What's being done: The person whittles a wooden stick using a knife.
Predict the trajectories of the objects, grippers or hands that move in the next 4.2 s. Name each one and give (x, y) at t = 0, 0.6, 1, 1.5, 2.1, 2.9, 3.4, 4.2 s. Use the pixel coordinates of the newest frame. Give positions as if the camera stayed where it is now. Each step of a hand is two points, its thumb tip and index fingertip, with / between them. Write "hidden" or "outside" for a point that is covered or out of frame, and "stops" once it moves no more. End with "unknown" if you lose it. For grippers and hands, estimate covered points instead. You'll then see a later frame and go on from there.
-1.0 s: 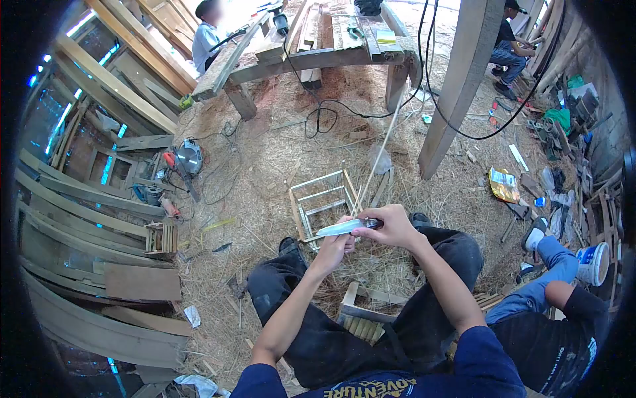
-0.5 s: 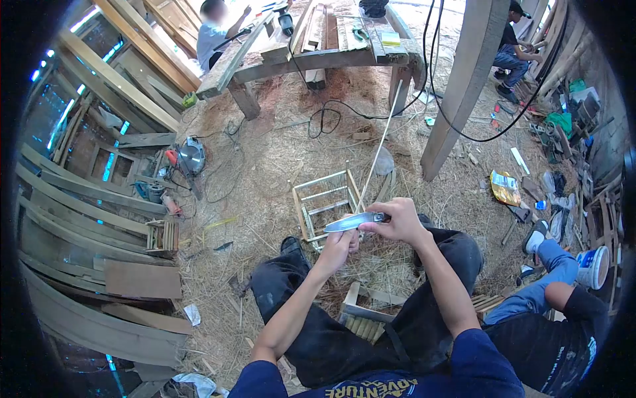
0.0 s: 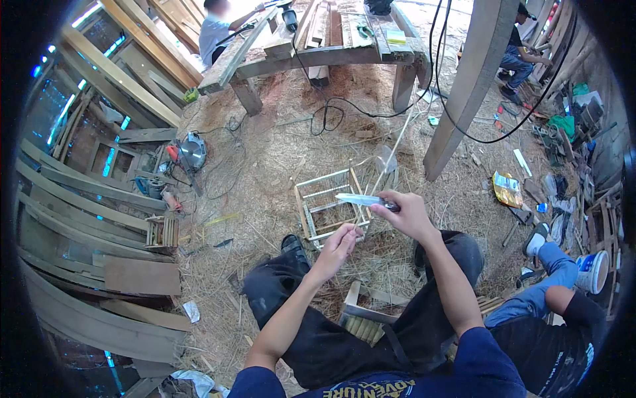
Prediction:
knife with dark handle: (368, 201) (369, 192) (366, 204) (360, 211) (359, 211) (357, 211) (367, 219) (397, 202)
long thin wooden stick: (388, 164) (389, 153) (388, 152) (389, 157) (382, 151) (384, 151) (394, 159) (391, 161)
left hand: (354, 231)/(361, 235) (370, 218)/(375, 226) (368, 213)/(374, 213) (365, 216)/(369, 210) (359, 212)/(364, 201) (364, 213)/(365, 199) (367, 222)/(370, 208) (359, 234)/(366, 229)
right hand: (373, 209)/(381, 197) (376, 200)/(379, 194) (373, 212)/(378, 202) (367, 219)/(378, 204) (366, 220)/(377, 206) (365, 221)/(374, 206) (374, 228)/(382, 210) (401, 210)/(417, 200)

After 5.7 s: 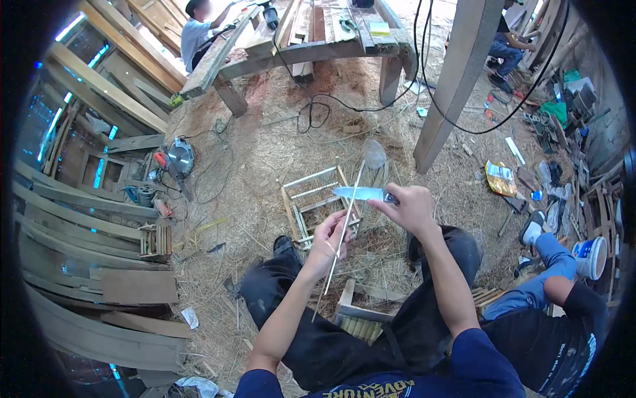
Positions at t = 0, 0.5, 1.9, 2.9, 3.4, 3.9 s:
knife with dark handle: (367, 194) (365, 210) (367, 190) (397, 186) (342, 222) (412, 156)
long thin wooden stick: (341, 241) (346, 253) (345, 264) (340, 272) (355, 236) (376, 253)
left hand: (347, 221)/(352, 213) (353, 217)/(360, 218) (353, 214)/(362, 216) (349, 225)/(355, 228) (350, 227)/(358, 228) (371, 253)/(374, 255)
right hand: (372, 204)/(390, 196) (374, 220)/(389, 211) (373, 202)/(382, 199) (402, 197)/(411, 195) (352, 231)/(360, 220) (416, 169)/(423, 172)

